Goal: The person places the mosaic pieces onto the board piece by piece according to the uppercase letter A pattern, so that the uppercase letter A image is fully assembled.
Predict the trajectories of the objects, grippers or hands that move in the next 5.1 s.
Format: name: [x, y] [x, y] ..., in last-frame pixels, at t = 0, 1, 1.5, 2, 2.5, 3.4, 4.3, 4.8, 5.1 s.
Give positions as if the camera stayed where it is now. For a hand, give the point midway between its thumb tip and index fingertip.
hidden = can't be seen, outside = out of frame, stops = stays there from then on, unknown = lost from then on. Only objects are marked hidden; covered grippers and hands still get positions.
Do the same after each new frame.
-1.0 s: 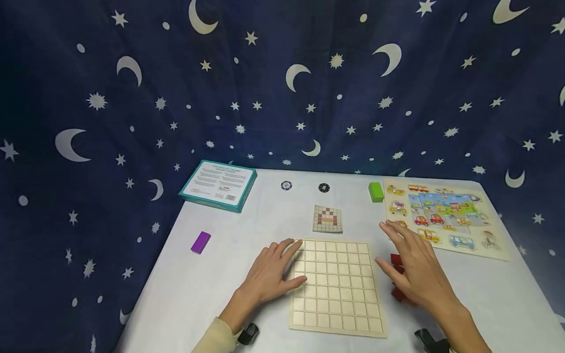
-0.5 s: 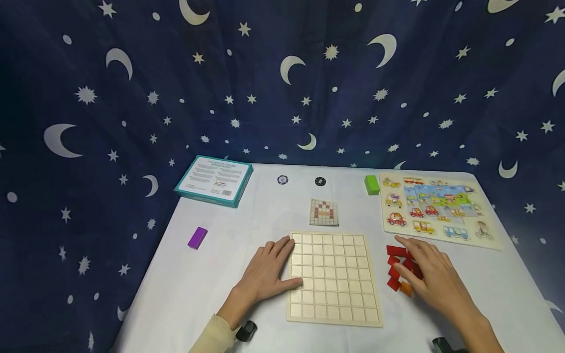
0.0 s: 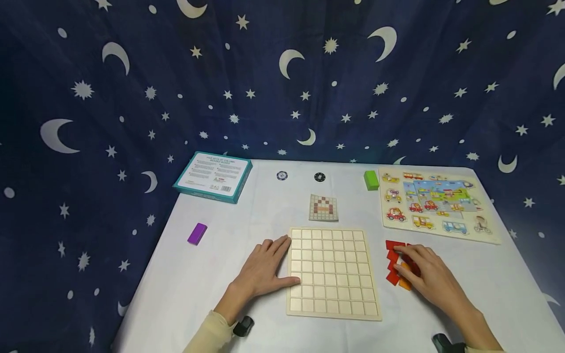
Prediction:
red square mosaic tile: [392, 256] [392, 254] [392, 254] [391, 254] [390, 256] [391, 255] [382, 249] [345, 233] [333, 230]
right hand: [399, 260] [396, 258] [396, 258] [396, 257] [394, 259] [395, 260] [384, 251] [346, 235] [334, 231]

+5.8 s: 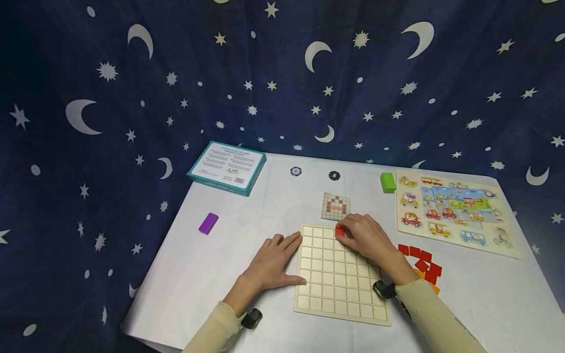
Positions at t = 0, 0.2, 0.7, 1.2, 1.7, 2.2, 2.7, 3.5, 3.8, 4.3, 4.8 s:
red square mosaic tile: [403, 249] [403, 249] [403, 249] [403, 249] [403, 249] [404, 249] [404, 248] [405, 251] [403, 249] [384, 240] [358, 238]
right hand: [340, 233] [339, 233] [339, 235] [339, 236] [344, 234] [377, 240] [405, 250] [405, 255] [403, 253] [385, 244] [359, 241]

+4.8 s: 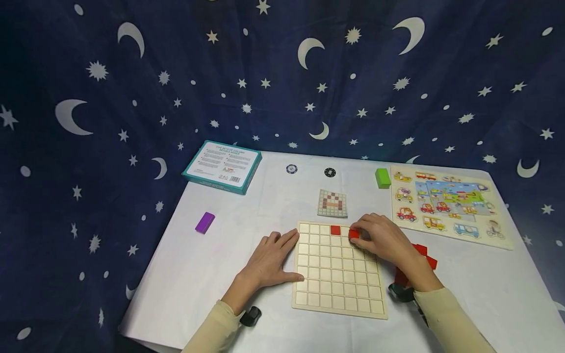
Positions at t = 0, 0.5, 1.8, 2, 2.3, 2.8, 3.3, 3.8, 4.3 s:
red square mosaic tile: [410, 247] [410, 247] [410, 247] [410, 247] [410, 247] [412, 247] [406, 246] [384, 243] [364, 250]
right hand: [354, 236] [347, 243] [371, 240] [387, 242] [408, 248] [411, 252] [405, 250] [384, 246] [364, 253]

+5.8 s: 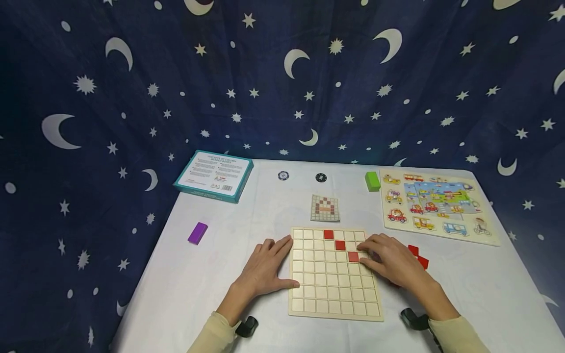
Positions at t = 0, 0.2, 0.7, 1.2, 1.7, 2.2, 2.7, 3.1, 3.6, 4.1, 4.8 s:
red square mosaic tile: hidden hidden [412, 256] [410, 258] [410, 258] [409, 257] [389, 253] [367, 258] [356, 268] stops
right hand: [362, 256] [375, 255] [406, 258] [412, 265] [412, 263] [411, 262] [392, 256] [368, 260] [355, 268] stops

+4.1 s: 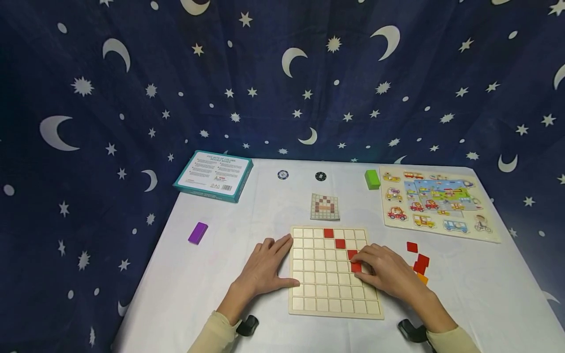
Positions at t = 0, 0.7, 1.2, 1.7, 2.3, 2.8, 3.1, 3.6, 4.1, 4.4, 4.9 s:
red square mosaic tile: [412, 247] [412, 247] [412, 247] [413, 248] [413, 249] [412, 249] [405, 250] [380, 258] [362, 275] [358, 279] [358, 280]
right hand: [356, 269] [354, 270] [359, 266] [395, 255] [415, 255] [414, 254] [408, 254] [381, 262] [363, 279] [359, 282] [357, 284]

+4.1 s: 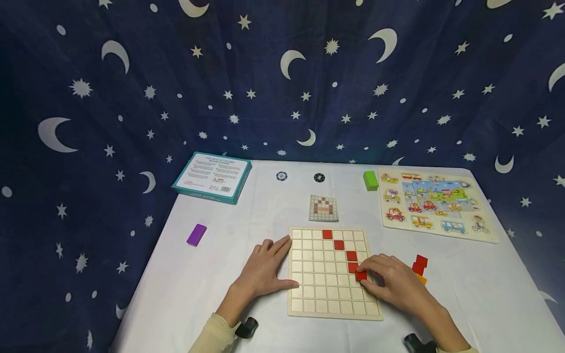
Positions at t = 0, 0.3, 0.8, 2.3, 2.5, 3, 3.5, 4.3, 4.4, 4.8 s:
red square mosaic tile: [421, 261] [421, 261] [421, 261] [421, 261] [421, 261] [422, 261] [422, 258] [418, 254] [411, 253] [373, 245]
right hand: [362, 279] [357, 283] [356, 285] [372, 276] [388, 268] [420, 268] [427, 265] [420, 260] [414, 259] [375, 248]

